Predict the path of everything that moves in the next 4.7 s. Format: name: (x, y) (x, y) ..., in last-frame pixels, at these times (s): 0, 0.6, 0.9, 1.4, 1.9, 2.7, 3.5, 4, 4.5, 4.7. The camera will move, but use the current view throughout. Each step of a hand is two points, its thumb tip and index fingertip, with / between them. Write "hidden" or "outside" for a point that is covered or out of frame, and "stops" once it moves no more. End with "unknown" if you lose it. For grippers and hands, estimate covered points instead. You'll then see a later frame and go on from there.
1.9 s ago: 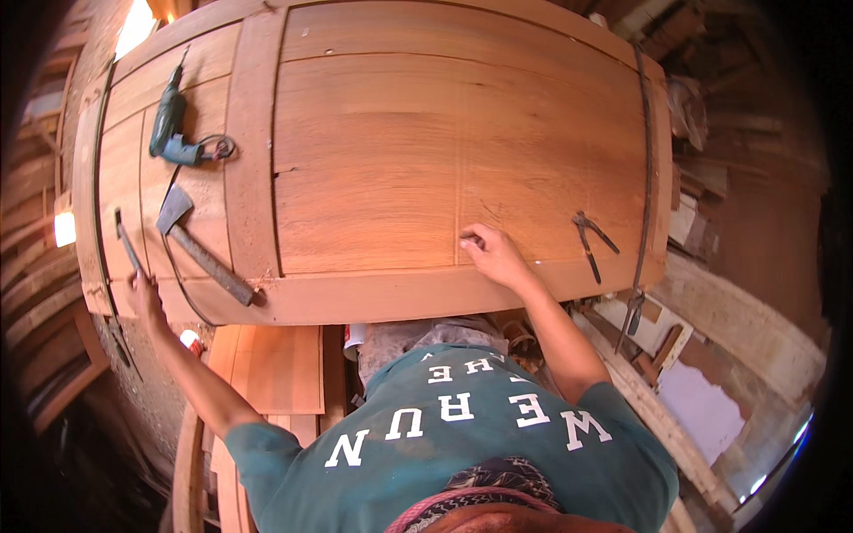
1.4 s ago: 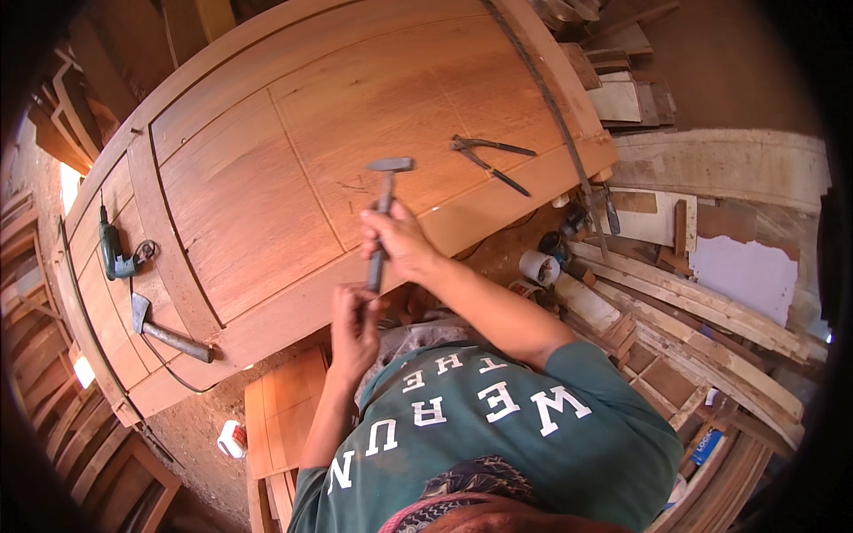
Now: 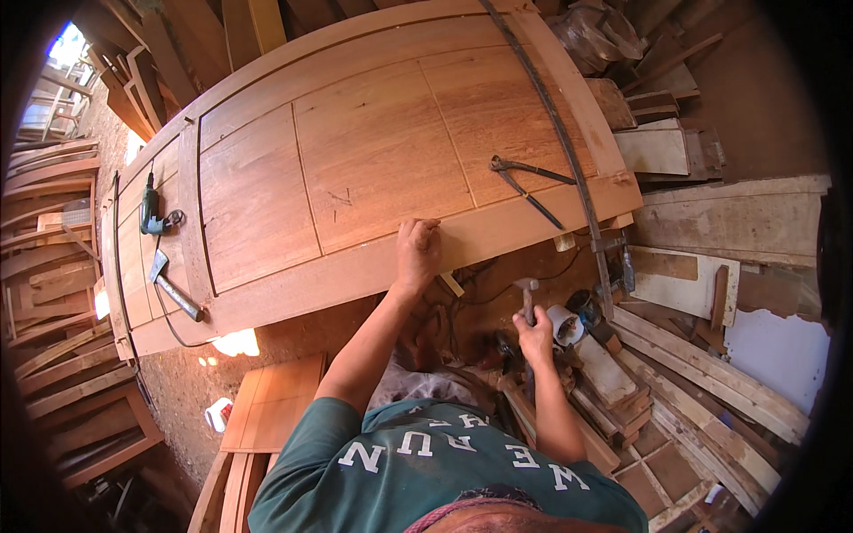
small dark-handled hammer: (529, 312) (517, 326) (521, 328) (528, 325) (534, 299) (519, 237) (490, 223) (513, 235) (510, 232) (519, 233)
left hand: (435, 231)/(437, 223) (423, 230)/(422, 224) (448, 223)/(449, 216) (466, 219)/(465, 212) (463, 218)/(454, 205) (466, 220)/(455, 206) (465, 220)/(457, 205) (461, 222)/(464, 214) stops
right hand: (516, 316)/(521, 318) (505, 336)/(505, 327) (509, 341)/(509, 331) (513, 339)/(514, 330) (520, 318)/(526, 306) (515, 266)/(525, 245) (503, 260)/(502, 230) (516, 271)/(527, 252) stops

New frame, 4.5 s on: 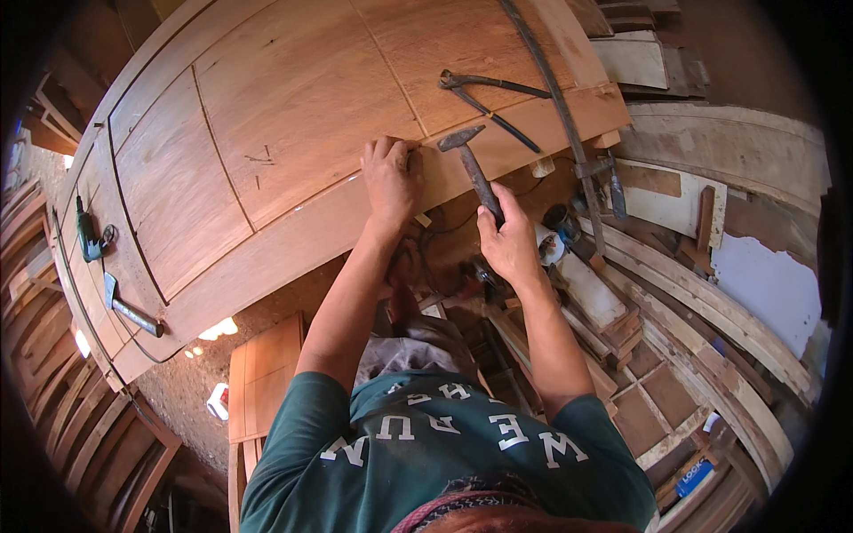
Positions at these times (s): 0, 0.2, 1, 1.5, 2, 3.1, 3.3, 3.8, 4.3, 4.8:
small dark-handled hammer: (476, 173) (485, 175) (482, 178) (450, 156) (480, 162) (446, 154) (443, 152) (442, 158) (459, 153) (446, 158)
left hand: (416, 153)/(417, 147) (414, 152)/(414, 148) (412, 151)/(412, 145) (411, 152)/(416, 145) (394, 155)/(396, 147) (414, 152)/(415, 148) (414, 153)/(415, 149) (416, 153)/(415, 149) (396, 162)/(395, 159) (393, 158)/(394, 155)
right hand: (484, 209)/(491, 185) (491, 212)/(497, 187) (489, 213)/(495, 182) (467, 203)/(461, 162) (484, 200)/(493, 168) (473, 201)/(467, 163) (473, 201)/(464, 162) (473, 204)/(464, 166) stops

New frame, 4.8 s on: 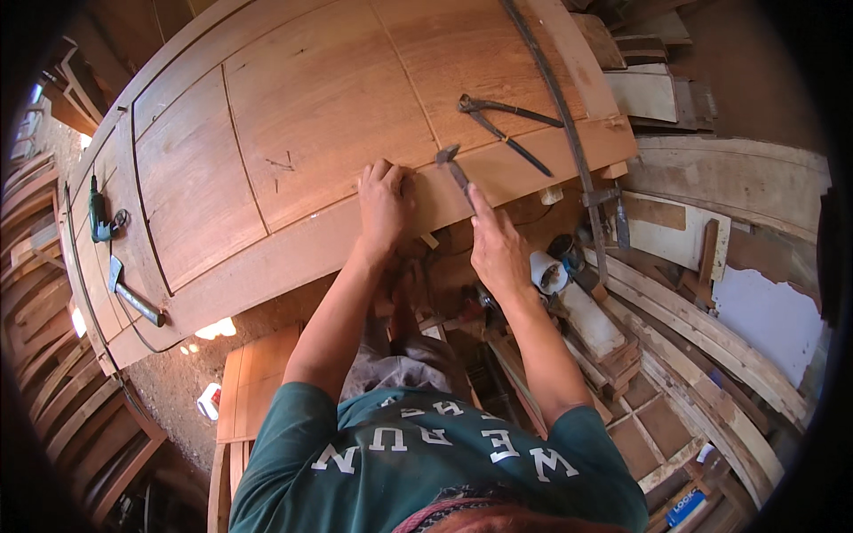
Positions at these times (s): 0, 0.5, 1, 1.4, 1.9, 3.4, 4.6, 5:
small dark-handled hammer: (460, 179) (461, 184) (458, 184) (461, 184) (479, 203) (356, 234) (278, 250) (264, 248)
left hand: (409, 175)/(410, 172) (409, 178)/(410, 175) (410, 177)/(411, 175) (402, 179)/(404, 174) (278, 186)/(274, 187) (265, 245)/(261, 239) (272, 240)/(255, 242) (274, 240)/(258, 241)
right hand: (480, 228)/(478, 190) (478, 231)/(481, 193) (474, 228)/(477, 191) (479, 226)/(479, 190) (484, 235)/(490, 199) (383, 262)/(380, 235) (313, 269)/(293, 240) (314, 267)/(277, 246)

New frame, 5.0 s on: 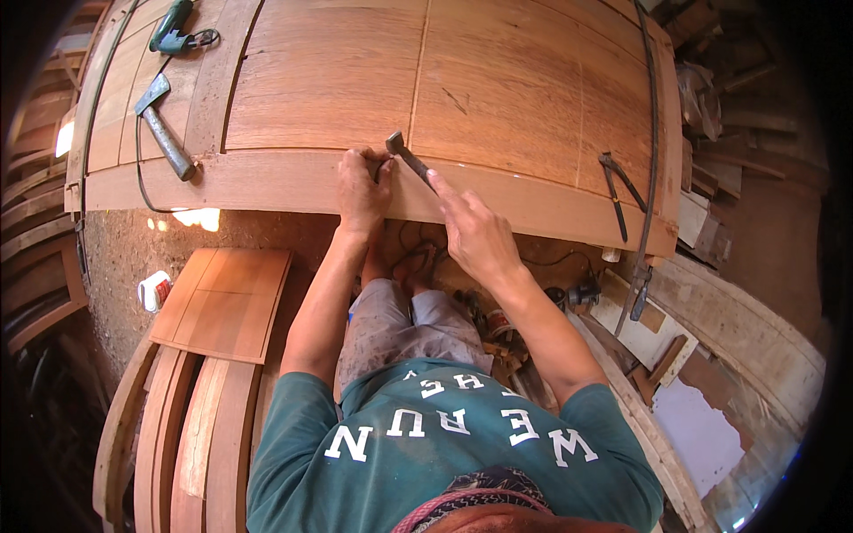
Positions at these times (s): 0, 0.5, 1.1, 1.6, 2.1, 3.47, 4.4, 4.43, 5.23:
small dark-handled hammer: (417, 165) (413, 165) (412, 167) (412, 162) (415, 160) (487, 103) stops
black metal pincers: (618, 187) (618, 187) (618, 187) (618, 187) (618, 187) (612, 188) (426, 176) (424, 175) (387, 143)
left hand: (391, 161)/(376, 153) (390, 162)/(374, 154) (389, 164)/(372, 150) (390, 161)/(370, 149) (383, 159)/(364, 147) (326, 238)/(322, 228) (442, 186)/(454, 194) (442, 186)/(454, 193) (434, 165)/(458, 165)
right hand: (449, 212)/(434, 172) (449, 213)/(432, 175) (452, 219)/(431, 178) (454, 217)/(430, 174) (459, 207)/(434, 164) (620, 211)/(627, 203) (456, 193)/(465, 203) (455, 192)/(464, 201) (451, 197)/(478, 200)

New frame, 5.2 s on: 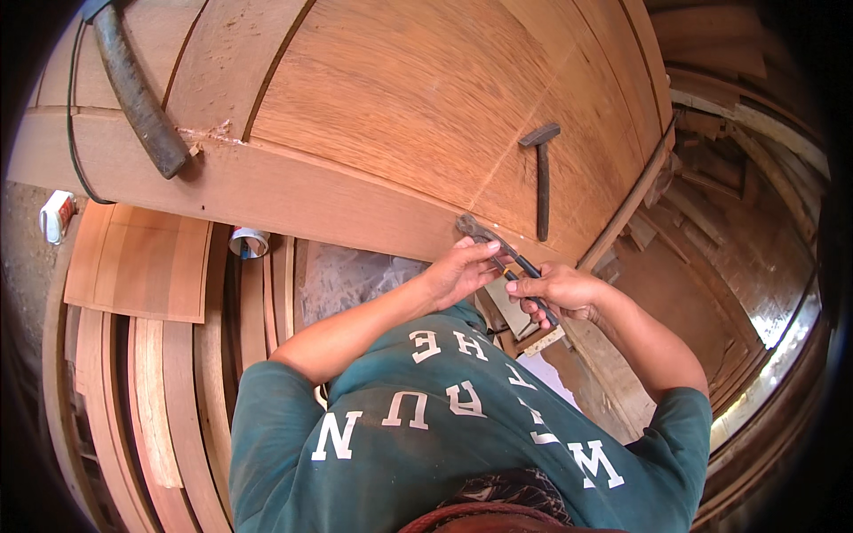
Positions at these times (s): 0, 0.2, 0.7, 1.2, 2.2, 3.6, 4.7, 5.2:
small dark-handled hammer: (542, 179) (542, 179) (542, 179) (542, 179) (535, 153) (474, 248) (498, 244) (506, 251)
black metal pincers: (507, 264) (506, 261) (498, 255) (496, 268) outside stops
left hand: (493, 239)/(504, 237) (512, 232)/(530, 228) (519, 244)/(519, 243) (511, 250)/(509, 248) (401, 141)/(406, 95) (362, 200)/(414, 165) (370, 199)/(413, 164) (374, 199)/(416, 167)
right hand: (507, 289)/(523, 296) (502, 293)/(527, 304) (496, 317)/(525, 309) (488, 316)/(504, 316) (525, 168)/(537, 162) (468, 257)/(481, 228) (504, 242)/(498, 217) (499, 259)/(508, 237)

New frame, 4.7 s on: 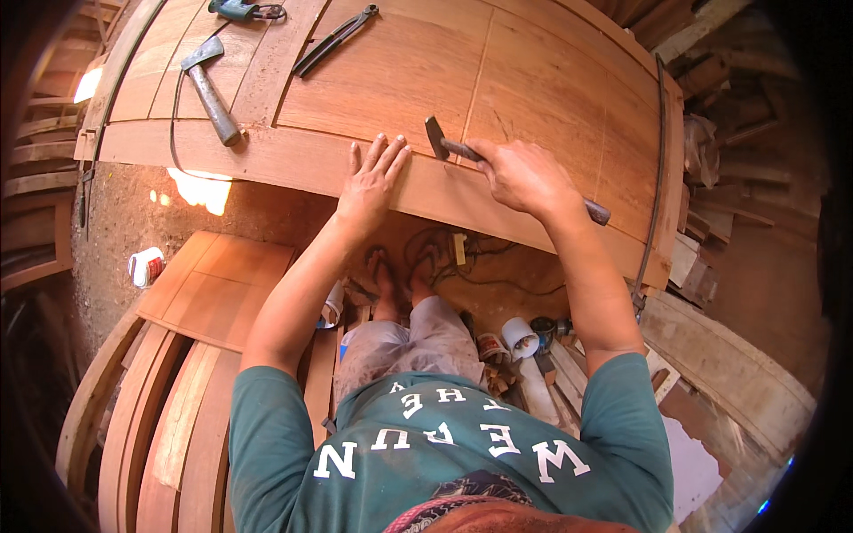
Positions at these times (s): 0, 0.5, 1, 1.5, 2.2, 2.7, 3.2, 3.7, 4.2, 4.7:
small dark-handled hammer: (464, 152) (482, 164) (465, 180) (466, 176) (442, 143) (476, 177) (469, 175) stops
right hand: (485, 165)/(473, 150) (496, 192)/(496, 170) (478, 217)/(479, 180) (479, 215)/(481, 177) (489, 184)/(469, 149) (486, 212)/(490, 174) (485, 209)/(486, 170) (478, 213)/(480, 177) (476, 218)/(476, 182) (478, 216)/(481, 177)

